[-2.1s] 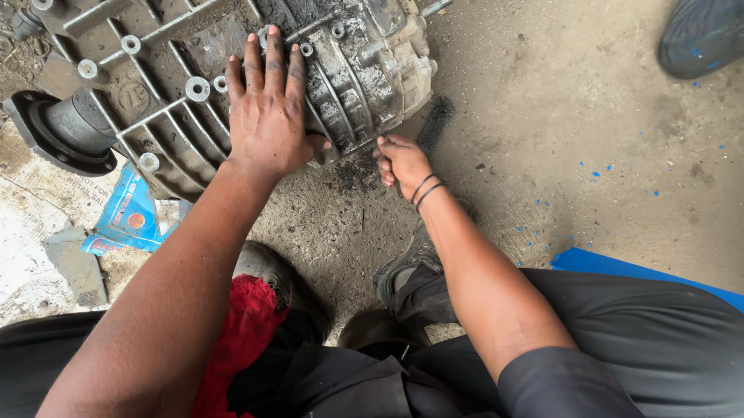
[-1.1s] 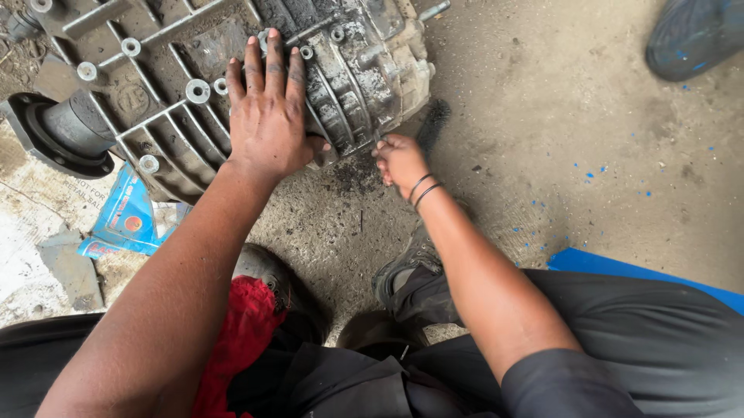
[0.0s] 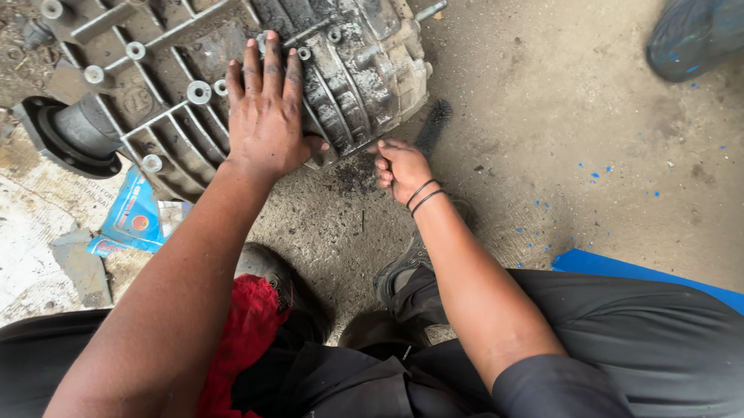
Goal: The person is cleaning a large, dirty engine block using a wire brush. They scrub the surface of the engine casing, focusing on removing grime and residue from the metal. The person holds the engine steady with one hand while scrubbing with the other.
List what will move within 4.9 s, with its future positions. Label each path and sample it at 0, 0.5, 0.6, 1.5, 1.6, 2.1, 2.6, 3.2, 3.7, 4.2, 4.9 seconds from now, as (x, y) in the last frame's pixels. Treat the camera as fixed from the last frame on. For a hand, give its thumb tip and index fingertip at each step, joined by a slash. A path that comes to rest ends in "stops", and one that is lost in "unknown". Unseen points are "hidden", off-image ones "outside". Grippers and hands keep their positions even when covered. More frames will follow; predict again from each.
small thin metal scraper: (379, 142) (379, 136) (377, 141) (378, 140) (378, 139) (381, 137) (386, 136) (382, 127) (380, 132) (378, 133) (381, 126)
right hand: (380, 143)/(373, 151) (378, 138)/(372, 146) (379, 145)/(378, 151) (381, 138)/(383, 149) (378, 138)/(379, 152) (384, 147)/(390, 146) (380, 136)/(377, 153) (379, 128)/(383, 143) (376, 131)/(383, 140) stops

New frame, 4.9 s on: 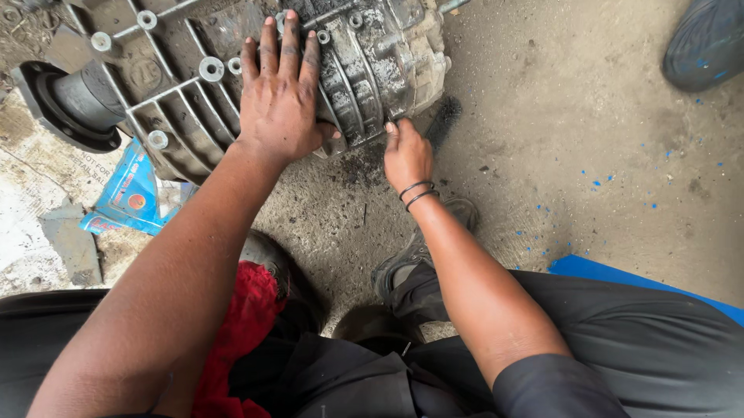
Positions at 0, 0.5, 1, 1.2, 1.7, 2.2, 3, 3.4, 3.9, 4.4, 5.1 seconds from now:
small thin metal scraper: (391, 120) (391, 117) (393, 119) (392, 122) (402, 115) (391, 122) (413, 105) (394, 123) (389, 120) (393, 123) (394, 123)
right hand: (391, 125)/(395, 133) (391, 121)/(394, 130) (392, 124)/(395, 133) (392, 125)/(396, 137) (399, 115)/(405, 125) (391, 127)/(392, 136) (410, 113)/(409, 123) (392, 126)/(400, 136) stops

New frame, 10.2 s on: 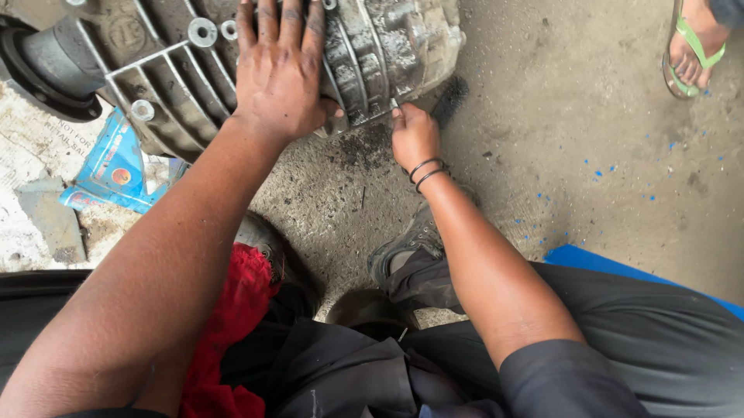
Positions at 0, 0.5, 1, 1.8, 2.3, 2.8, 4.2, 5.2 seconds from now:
small thin metal scraper: (394, 104) (393, 110) (385, 116) (390, 121) (388, 114) (394, 110) (399, 115) (390, 114)
right hand: (394, 107)/(397, 118) (392, 110)/(393, 123) (388, 120)/(390, 123) (390, 121)/(391, 131) (390, 115)/(388, 122) (395, 115)/(398, 125) (401, 124)/(401, 123) (387, 122)/(382, 126)

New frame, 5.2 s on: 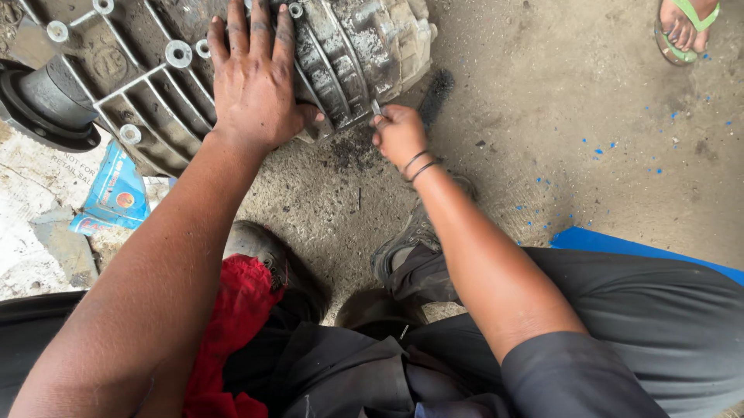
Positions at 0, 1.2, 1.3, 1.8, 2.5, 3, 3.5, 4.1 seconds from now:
right hand: (374, 118)/(370, 122) (379, 117)/(379, 119) (386, 116)/(384, 120) (389, 118)/(386, 120) (380, 119)/(381, 127) (374, 117)/(372, 135) (378, 112)/(369, 134) (374, 115)/(365, 138)

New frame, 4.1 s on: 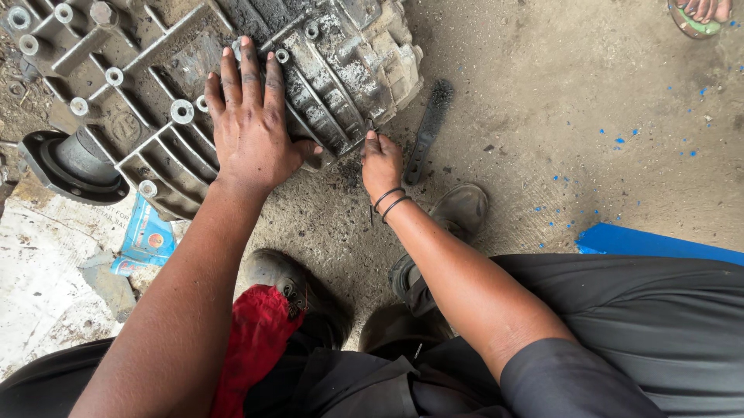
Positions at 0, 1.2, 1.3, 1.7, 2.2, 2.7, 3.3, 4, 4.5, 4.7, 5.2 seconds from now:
right hand: (370, 131)/(364, 154) (371, 128)/(372, 147) (372, 130)/(373, 147) (376, 132)/(376, 147) (370, 126)/(373, 147) (373, 127)/(379, 145) (373, 128)/(378, 143) (372, 120)/(374, 144) stops

